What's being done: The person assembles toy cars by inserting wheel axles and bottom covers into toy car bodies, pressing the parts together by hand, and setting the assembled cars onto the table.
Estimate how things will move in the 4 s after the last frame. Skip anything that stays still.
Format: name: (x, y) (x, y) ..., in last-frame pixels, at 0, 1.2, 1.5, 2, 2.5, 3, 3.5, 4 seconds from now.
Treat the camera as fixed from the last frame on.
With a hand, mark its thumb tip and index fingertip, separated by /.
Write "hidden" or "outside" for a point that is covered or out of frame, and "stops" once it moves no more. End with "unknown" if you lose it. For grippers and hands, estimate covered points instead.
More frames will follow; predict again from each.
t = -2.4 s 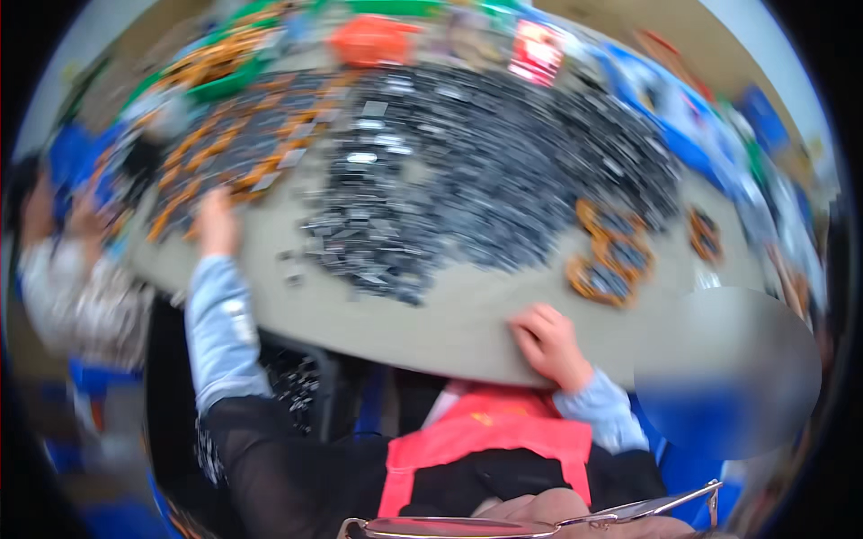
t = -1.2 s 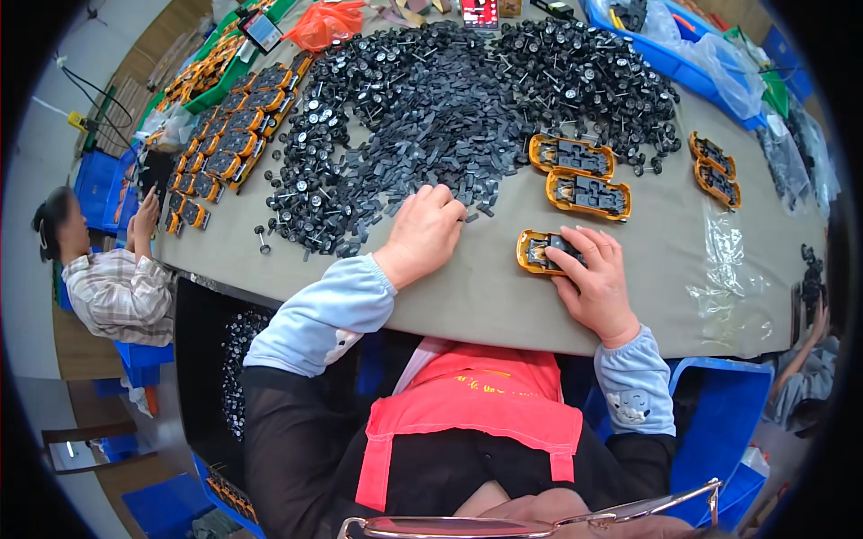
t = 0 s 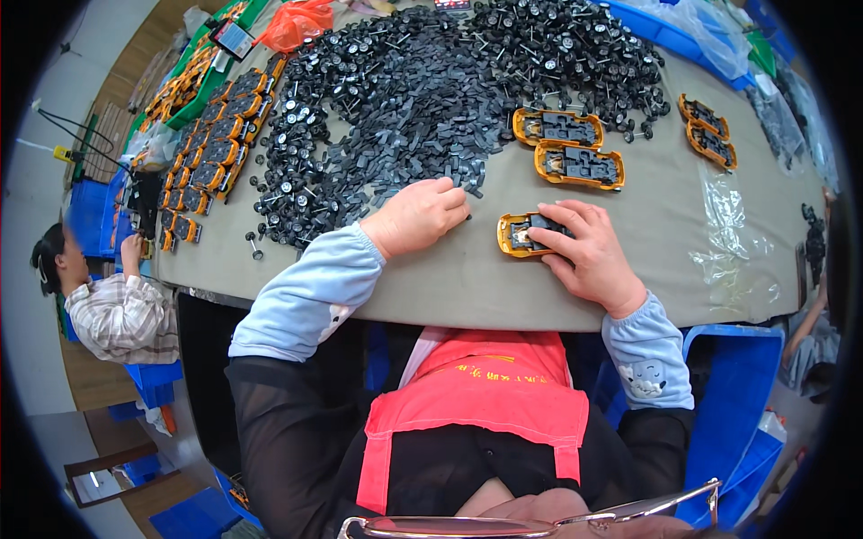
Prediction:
orange toy car body: (537, 234) (528, 244) (525, 246) (522, 247) (528, 248) (549, 240) stops
metal axle with black wheels: hidden hidden hidden hidden hidden hidden (574, 49) (631, 108)
small flat dark piece: (468, 216) (506, 241) hidden hidden hidden hidden hidden hidden
left hand: (450, 221)/(467, 211) (481, 255)/(490, 253) (467, 258)/(480, 255) (477, 258)/(490, 249) (462, 261)/(487, 252) (343, 191)/(344, 186) (364, 104)/(368, 89) (355, 132)/(352, 121)
right hand: (555, 258)/(539, 232) (542, 265)/(528, 249) (541, 263)/(527, 248) (538, 264)/(527, 251) (558, 255)/(544, 236) (545, 74)/(526, 66) (573, 44)/(583, 40) (645, 106)/(642, 100)

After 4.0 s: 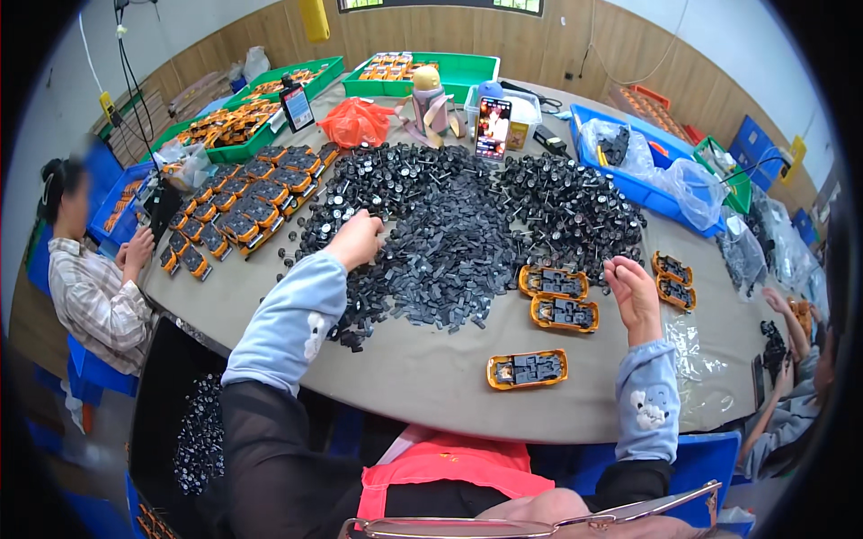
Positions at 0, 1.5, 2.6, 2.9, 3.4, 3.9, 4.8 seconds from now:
orange toy car body: (527, 369) (501, 358) (494, 365) (491, 366) (491, 357) stops
metal axle with black wheels: (611, 267) (550, 358) (517, 361) stops
left hand: (382, 246)/(382, 234) (458, 379)/(472, 337) (463, 373)/(488, 341) (463, 374)/(488, 345) (465, 372)/(483, 332) (462, 371)/(479, 331) (457, 372)/(475, 332)
right hand: (622, 265)/(620, 260) (546, 380)/(549, 369) (519, 382)/(519, 354) (519, 386)/(512, 348) (696, 457)/(692, 456) (587, 471)/(587, 475) (600, 405)/(612, 392)

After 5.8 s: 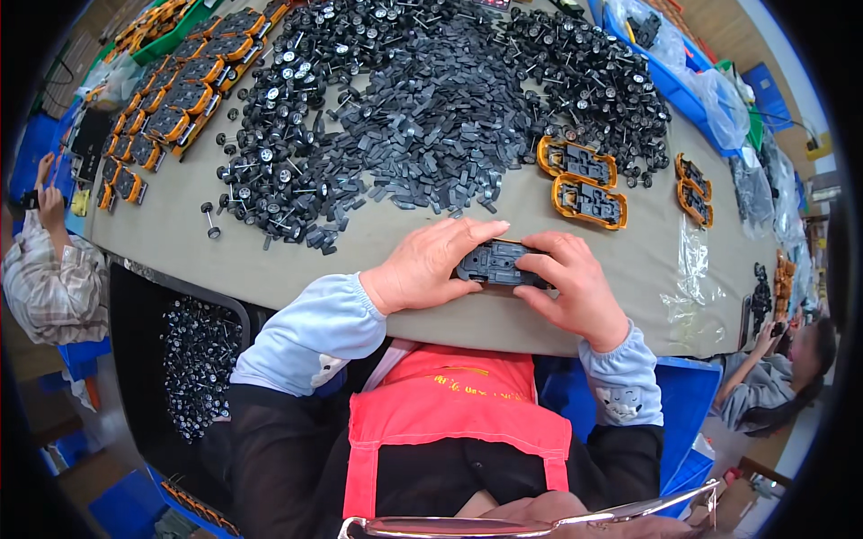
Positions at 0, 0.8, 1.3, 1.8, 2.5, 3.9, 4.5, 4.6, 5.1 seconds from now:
orange toy car body: (499, 265) (518, 267) (522, 273) (530, 270) (447, 252) (127, 198) stops
orange toy car body: (589, 202) (589, 202) (589, 202) (589, 202) (589, 202) (584, 201) (572, 236) (571, 237) (546, 251)
dark gray car bottom cover: (502, 263) (522, 265) (524, 272) (532, 270) (443, 256) (125, 195) stops
left hand: (474, 286)/(507, 225) (496, 286)/(513, 263) (489, 289)/(512, 268) (498, 286)/(525, 258) (441, 256)/(451, 229) (125, 203)/(124, 204) (448, 212)/(450, 208) (443, 215)/(446, 210) (438, 225)/(432, 223)
right hand: (527, 293)/(529, 266) (533, 294)/(549, 241) (533, 278)/(532, 250) (532, 294)/(545, 252) (496, 277)/(500, 249) (584, 223)/(590, 196) (567, 260)/(575, 226) (567, 262)/(576, 228) (549, 277)/(552, 245)

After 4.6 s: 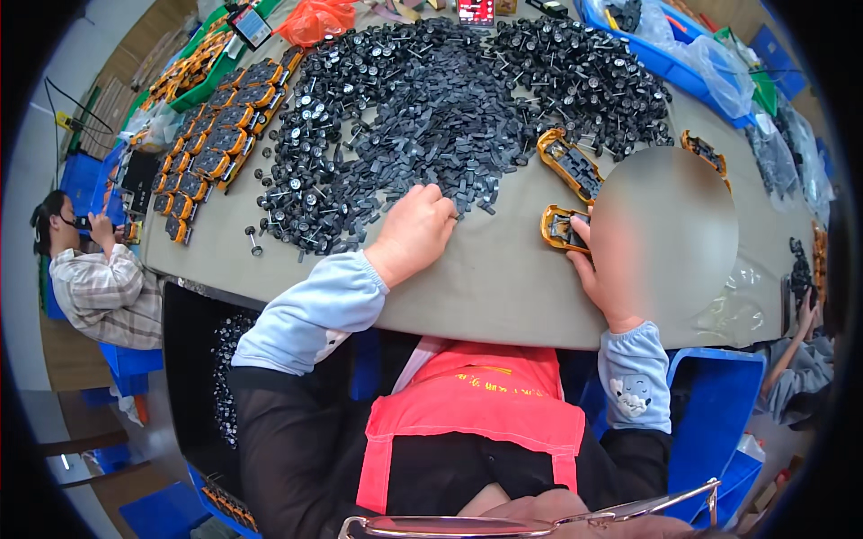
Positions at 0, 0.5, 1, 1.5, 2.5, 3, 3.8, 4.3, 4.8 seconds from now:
orange toy car body: (576, 230) (551, 247) (541, 251) (526, 253) (521, 264) (536, 256) stops
metal axle with black wheels: hidden hidden hidden hidden hidden (334, 140) (415, 243) (457, 251) (511, 265)
metal axle with black wheels: hidden hidden hidden hidden hidden hidden hidden (526, 115) (567, 240)
small flat dark piece: hidden (456, 235) (456, 242) (486, 247) hidden hidden hidden hidden hidden
left hand: (452, 223)/(454, 218) (449, 233)/(446, 232) (434, 246)/(456, 240) (462, 251)/(481, 245) (452, 278)/(469, 272) (344, 162)/(347, 156) (417, 269)/(417, 256) (458, 274)/(463, 239) (507, 287)/(521, 245)
right hand: (577, 256)/(577, 221) (558, 272)/(554, 239) (551, 277)/(543, 243) (539, 277)/(527, 247) (545, 249)/(538, 227) (533, 111)/(528, 103) (520, 113)/(517, 110) (530, 112)/(526, 105) (586, 265)/(584, 253)

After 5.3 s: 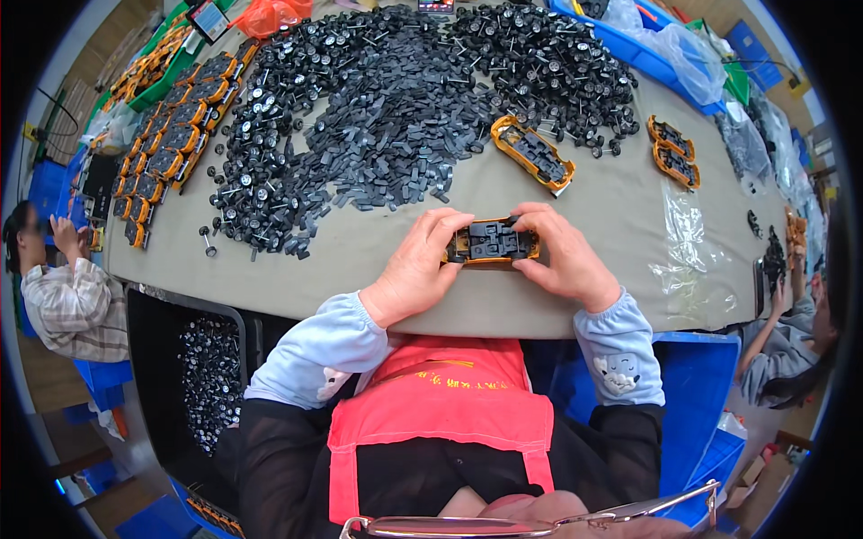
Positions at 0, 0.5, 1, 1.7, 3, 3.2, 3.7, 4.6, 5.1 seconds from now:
orange toy car body: (489, 241) (468, 232) (433, 209) (430, 220) (473, 238) (476, 235) (471, 242) (483, 246) (485, 247)
metal axle with black wheels: (457, 244) (453, 236) (449, 228) (449, 228) (449, 228) (449, 228) hidden hidden hidden
dark gray car bottom cover: hidden hidden hidden hidden (604, 266) (600, 273) (481, 237) (485, 243) (486, 247)
left hand: (456, 264)/(471, 219) (430, 252)/(449, 211) (404, 235)/(418, 185) (397, 245)/(415, 188) (435, 261)/(450, 207) (441, 256)/(454, 202) (448, 258)/(455, 199) (465, 267)/(479, 240) (457, 269)/(477, 250)
right hand: (526, 263)/(524, 228) (694, 308)/(704, 293) (632, 375)/(639, 369) (627, 354)/(633, 342) (605, 283)/(619, 265) (597, 297)/(613, 275) (507, 264)/(499, 233) (510, 273)/(513, 217) (502, 247)/(503, 234)

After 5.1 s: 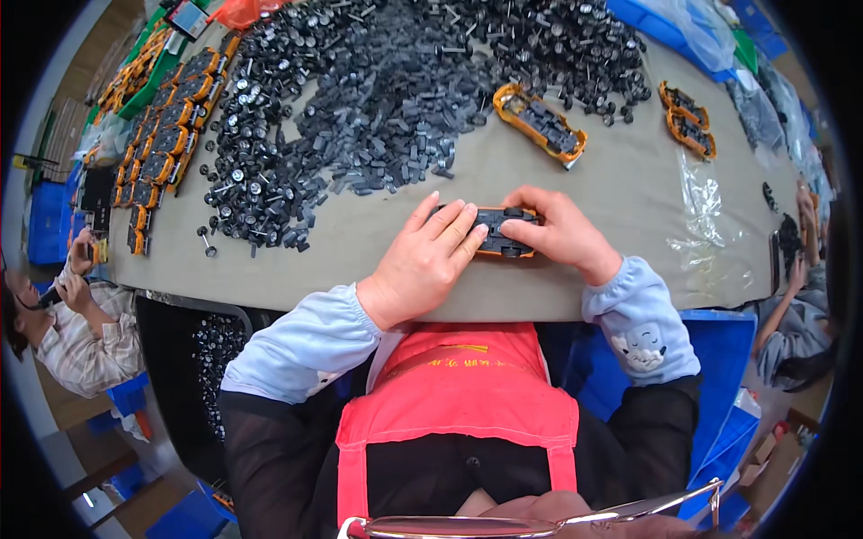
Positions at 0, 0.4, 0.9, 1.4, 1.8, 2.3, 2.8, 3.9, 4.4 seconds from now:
orange toy car body: (491, 232) (461, 210) (180, 238) (189, 194) (168, 211) stops
orange toy car body: (539, 123) (539, 123) (539, 123) (539, 123) (539, 123) (557, 187) (538, 226) (513, 231) (510, 230)
dark gray car bottom cover: (492, 232) (460, 210) (180, 233) (190, 189) (180, 196) (164, 207) stops
small flat dark piece: hidden hidden hidden hidden hidden (425, 184) (439, 213) (467, 225) hidden
left hand: (463, 256)/(482, 235) (433, 250)/(415, 220) (181, 234)/(193, 226) (180, 195)/(189, 199) (172, 208)/(166, 204) (420, 196)/(424, 187) (432, 209)/(427, 210) (445, 237)/(459, 225) (447, 248)/(456, 243)
right hand: (509, 231)/(510, 216) (497, 222)/(494, 204) (471, 216)/(462, 208) (479, 218)/(474, 217) (576, 166)/(580, 141) (578, 221)/(585, 183) (556, 255)/(556, 210) (540, 255)/(522, 213) (537, 255)/(510, 218)

